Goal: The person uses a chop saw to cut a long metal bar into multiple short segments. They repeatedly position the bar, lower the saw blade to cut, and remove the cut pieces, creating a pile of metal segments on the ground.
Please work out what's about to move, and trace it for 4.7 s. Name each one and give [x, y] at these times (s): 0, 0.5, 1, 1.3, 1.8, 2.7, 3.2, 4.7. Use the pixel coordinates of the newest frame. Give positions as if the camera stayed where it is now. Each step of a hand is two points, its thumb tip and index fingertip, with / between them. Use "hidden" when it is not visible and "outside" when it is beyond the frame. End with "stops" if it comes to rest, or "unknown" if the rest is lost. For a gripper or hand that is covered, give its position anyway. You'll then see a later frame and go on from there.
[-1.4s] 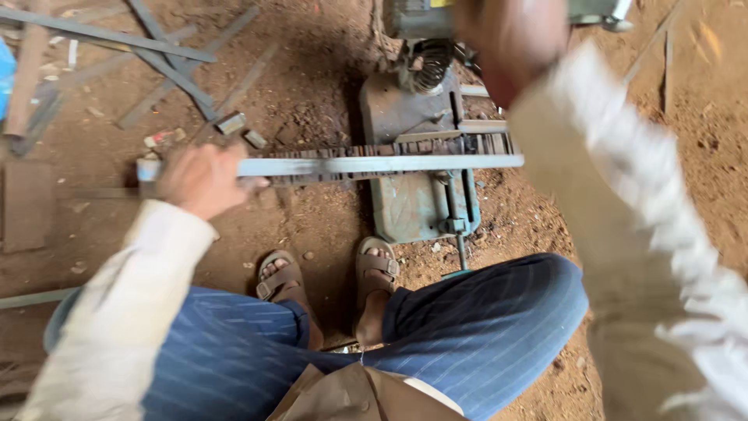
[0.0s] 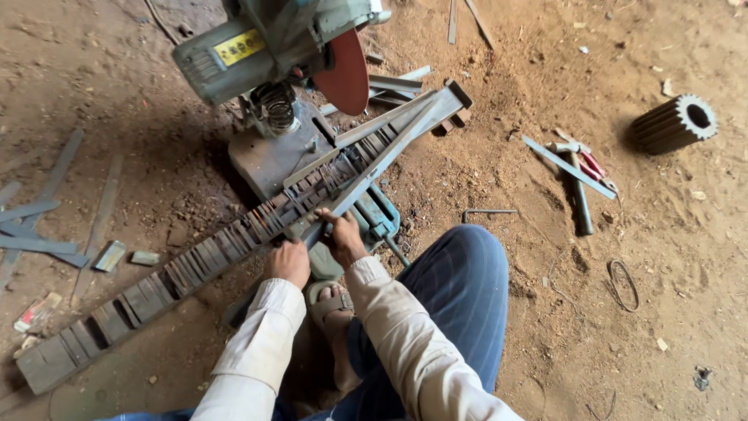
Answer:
long grey metal bar: [376, 168] [341, 167] [385, 154] [422, 155] [403, 102] [355, 174] [344, 157] [325, 170]
left hand: [296, 251]/[296, 253] [291, 205]/[284, 192] [305, 238]/[306, 218] [330, 255]/[335, 242] [204, 190]/[84, 172] [283, 241]/[259, 238] [273, 207]/[252, 206] [270, 213]/[251, 217]
right hand: [320, 201]/[321, 198] [300, 235]/[301, 226] [322, 198]/[331, 198] [354, 201]/[353, 211] [438, 176]/[451, 145] [391, 186]/[378, 158] [342, 265]/[333, 230] [326, 45]/[329, 15]

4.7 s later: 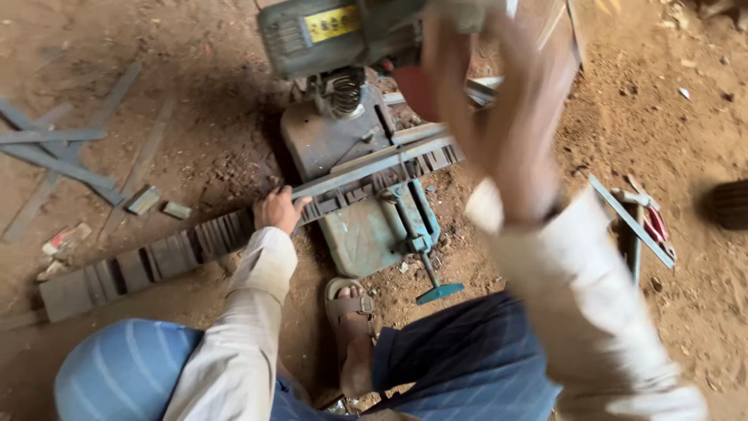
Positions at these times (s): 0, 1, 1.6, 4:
long grey metal bar: [376, 165] [351, 177] [336, 182] [499, 127]
chop saw with red blade: [380, 29] [385, 124] [399, 127] [394, 144]
left hand: [310, 196]/[289, 194] [314, 195]/[292, 192] [312, 195]/[295, 195] [321, 189]/[305, 180]
right hand: [448, 58]/[468, 26] [414, 172]/[417, 141] [423, 187]/[428, 168] [409, 196]/[420, 175]

